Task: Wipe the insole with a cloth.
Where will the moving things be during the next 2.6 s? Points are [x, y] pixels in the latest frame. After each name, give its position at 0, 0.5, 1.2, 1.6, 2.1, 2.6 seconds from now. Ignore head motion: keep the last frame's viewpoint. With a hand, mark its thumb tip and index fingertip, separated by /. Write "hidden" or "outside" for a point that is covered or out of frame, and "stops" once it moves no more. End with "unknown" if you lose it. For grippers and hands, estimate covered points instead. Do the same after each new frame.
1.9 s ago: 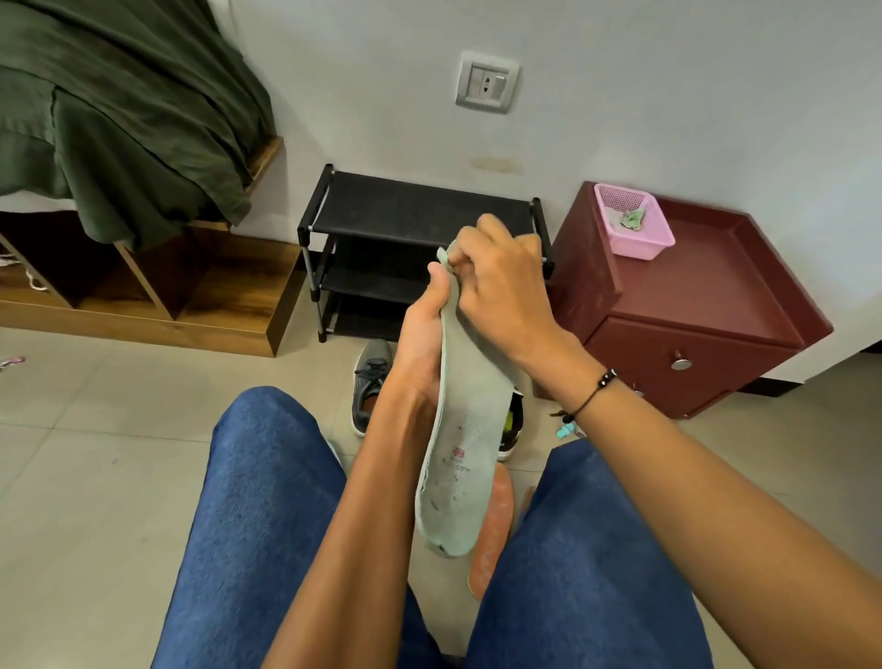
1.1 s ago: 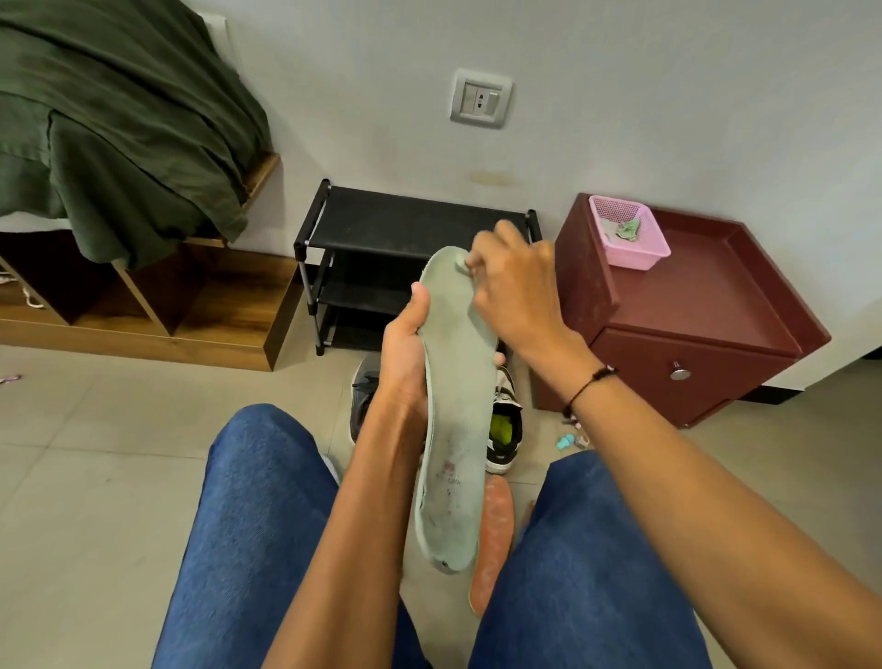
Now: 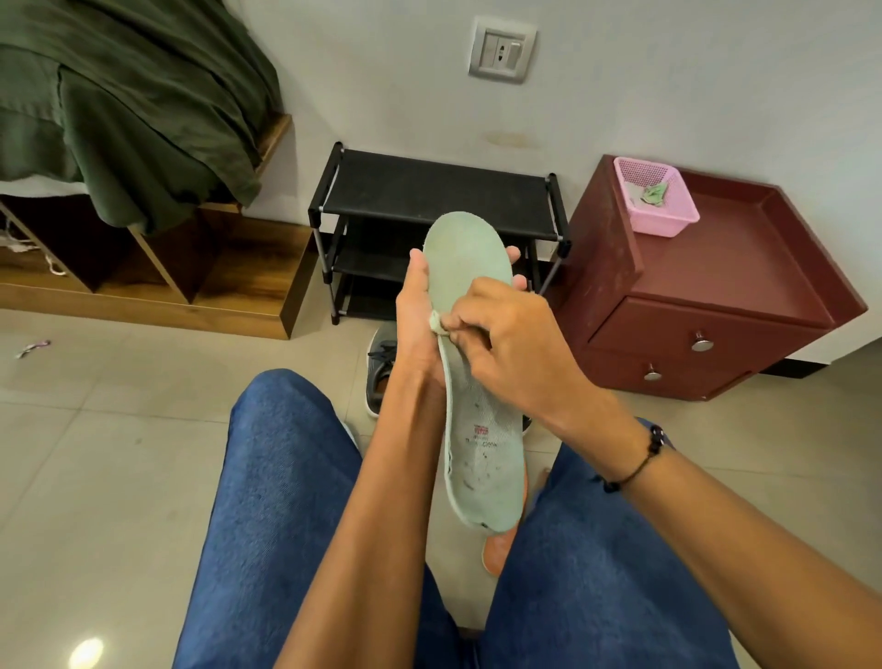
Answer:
pale green insole: [475, 378] [477, 371] [479, 361] [457, 349] [474, 318] [475, 319]
small pale green cloth: [438, 324] [449, 259] [461, 260] [474, 376] [486, 293] [476, 270]
right hand: [459, 324]/[452, 337] [474, 255]/[464, 259] [485, 261]/[475, 259] [491, 368]/[473, 364] [499, 282]/[484, 276] [500, 276]/[490, 278]

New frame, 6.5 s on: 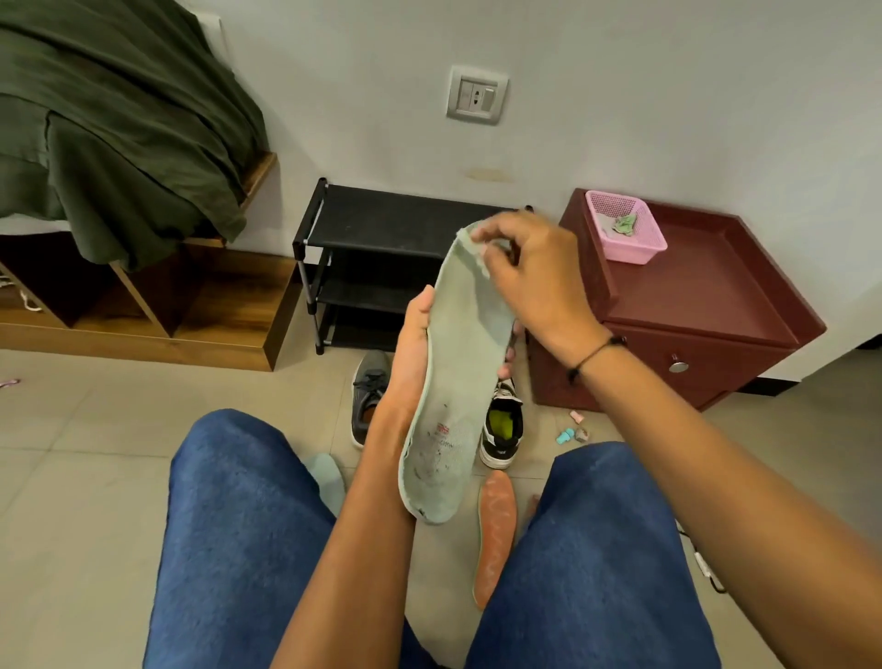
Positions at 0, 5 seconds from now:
pale green insole: [462, 370] [459, 312]
small pale green cloth: [474, 246] [471, 292]
left hand: [439, 283]/[503, 300] [425, 289]/[472, 314]
right hand: [491, 246]/[474, 239] [489, 294]/[474, 290]

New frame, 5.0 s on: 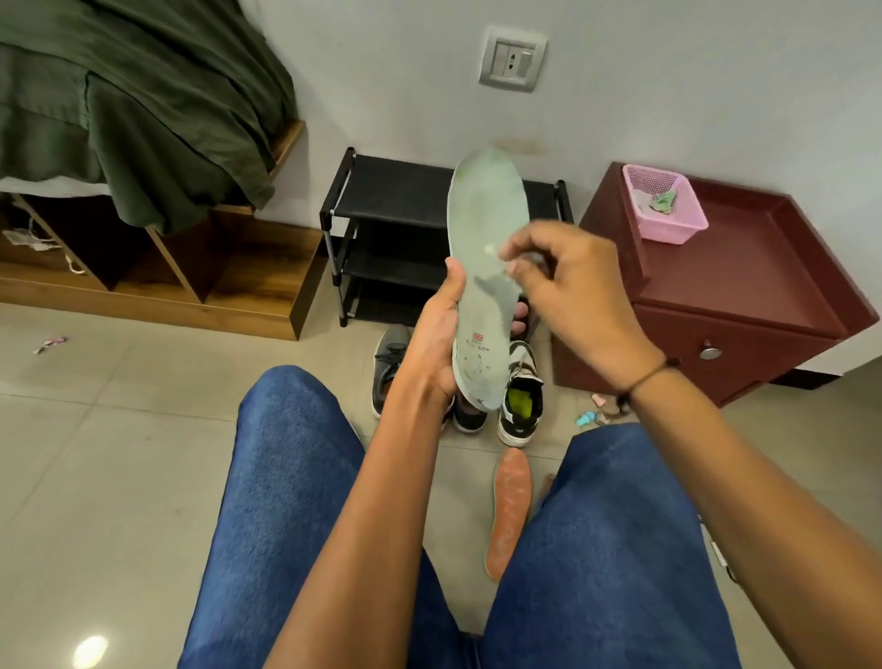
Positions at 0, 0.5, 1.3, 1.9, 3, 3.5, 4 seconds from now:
pale green insole: [485, 283] [461, 283] [463, 265] [425, 254] [454, 187] [448, 166] [452, 167]
small pale green cloth: [499, 259] [454, 369] [472, 324] [476, 406] [477, 300] [482, 306] [506, 280]
left hand: [452, 257]/[498, 286] [417, 269]/[496, 277] [445, 285]/[481, 280] [423, 259]/[457, 248] [438, 230]/[511, 249] [413, 237]/[505, 244] [429, 245]/[536, 248]
right hand: [518, 262]/[502, 258] [469, 374]/[450, 376] [494, 316]/[477, 324] [485, 401]/[475, 405] [487, 302]/[472, 295] [506, 308]/[483, 301] [522, 294]/[504, 285]

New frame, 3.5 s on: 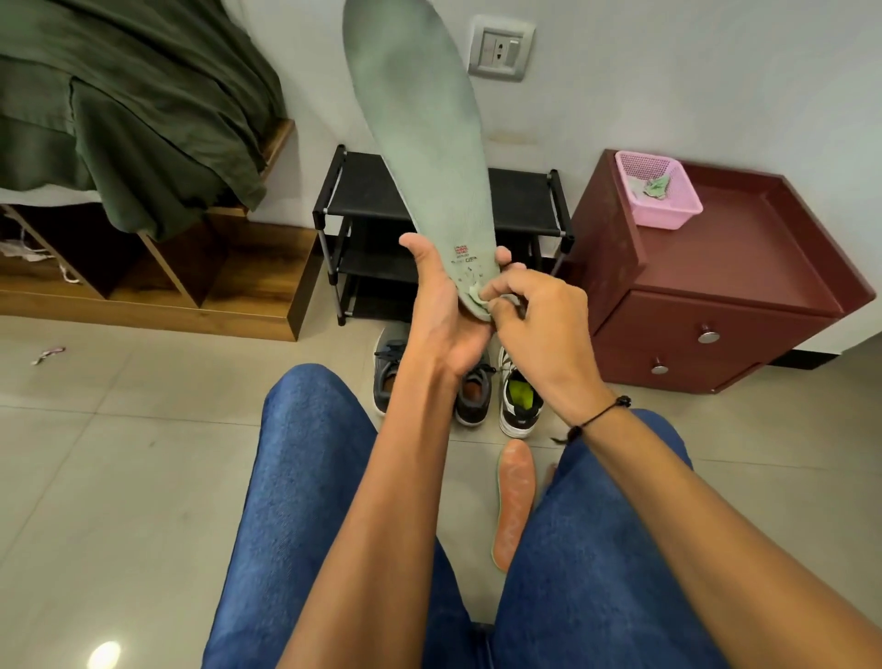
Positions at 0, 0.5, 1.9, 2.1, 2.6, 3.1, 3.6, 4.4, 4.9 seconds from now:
pale green insole: [438, 159] [443, 159] [453, 236] [443, 242] [446, 243] [445, 246] [440, 223] [427, 240] [448, 240]
small pale green cloth: [478, 298] [502, 271] [469, 321] [485, 285] [439, 341] [417, 325] [439, 278] [437, 330] [430, 285]
left hand: [406, 231]/[499, 235] [423, 239]/[530, 237] [419, 233]/[494, 232] [401, 241]/[481, 234] [404, 243]/[488, 243] [405, 247]/[491, 245] [401, 236]/[477, 231] [389, 233]/[461, 223] [415, 247]/[464, 243]
right hand: [502, 299]/[479, 293] [518, 284]/[500, 276] [471, 315]/[465, 304] [496, 280]/[478, 272] [459, 337]/[442, 336] [441, 328]/[421, 330] [457, 276]/[442, 276] [454, 332]/[438, 330] [448, 280]/[434, 286]

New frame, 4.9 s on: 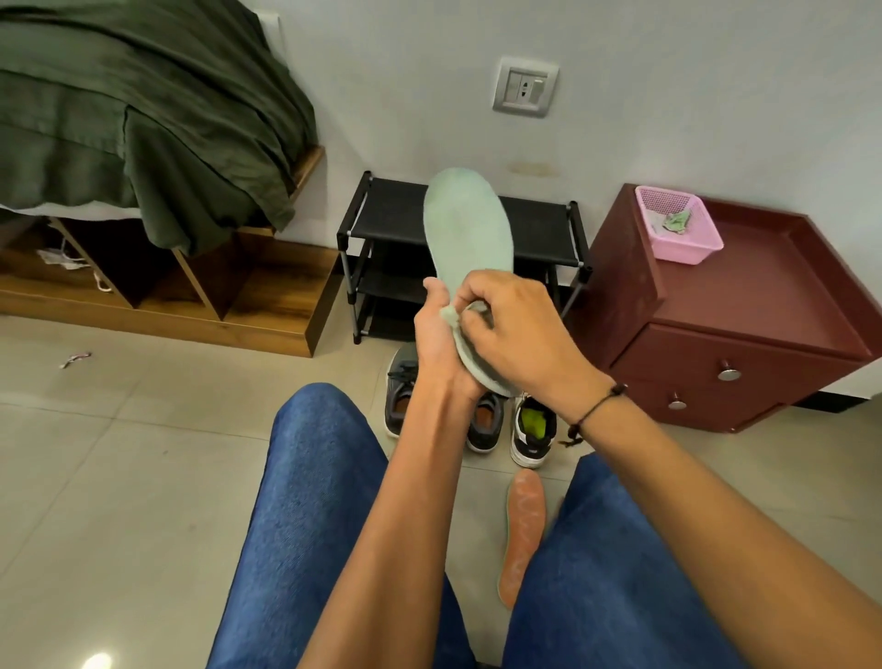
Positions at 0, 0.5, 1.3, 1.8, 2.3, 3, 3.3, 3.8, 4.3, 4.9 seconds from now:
pale green insole: [470, 270] [489, 284] [493, 285] [484, 312] [472, 376] [483, 387] [500, 385] [497, 382] [495, 378] [491, 376]
small pale green cloth: [451, 314] [489, 268] [486, 311] [508, 256] [465, 335] [455, 325] [507, 240] [472, 275] [454, 270] [490, 319]
left hand: [437, 276]/[486, 274] [453, 267]/[512, 271] [470, 277]/[503, 269] [454, 267]/[518, 279] [446, 261]/[483, 286] [437, 279]/[507, 293] [464, 275]/[540, 293] [468, 280]/[522, 290] [467, 273]/[523, 279] [448, 281]/[521, 295]
right hand: [469, 310]/[455, 315] [506, 264]/[497, 264] [499, 295]/[488, 301] [528, 247]/[517, 250] [482, 325]/[472, 333] [469, 321]/[462, 327] [525, 235]/[512, 234] [489, 277]/[477, 283] [469, 263]/[466, 272] [513, 310]/[504, 313]

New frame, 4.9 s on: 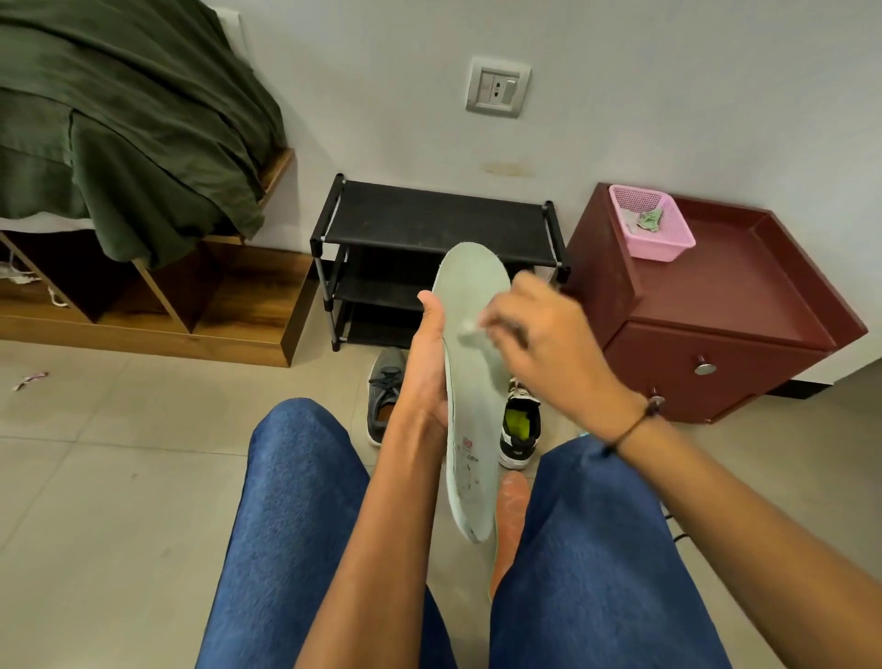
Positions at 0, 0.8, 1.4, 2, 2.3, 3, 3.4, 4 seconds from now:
small pale green cloth: [473, 331] [486, 283] [515, 223] [517, 235] [455, 291] [500, 240] [476, 260] [495, 266]
left hand: [428, 292]/[503, 304] [429, 285]/[502, 298] [433, 284]/[513, 304] [437, 290]/[516, 317] [449, 295]/[507, 303] [433, 284]/[522, 299] [450, 287]/[511, 302] [438, 286]/[519, 297]
right hand: [497, 321]/[487, 324] [489, 282]/[481, 283] [538, 223]/[526, 221] [542, 232]/[528, 234] [469, 289]/[466, 297] [518, 240]/[498, 232] [489, 268]/[472, 257] [516, 270]/[498, 267]

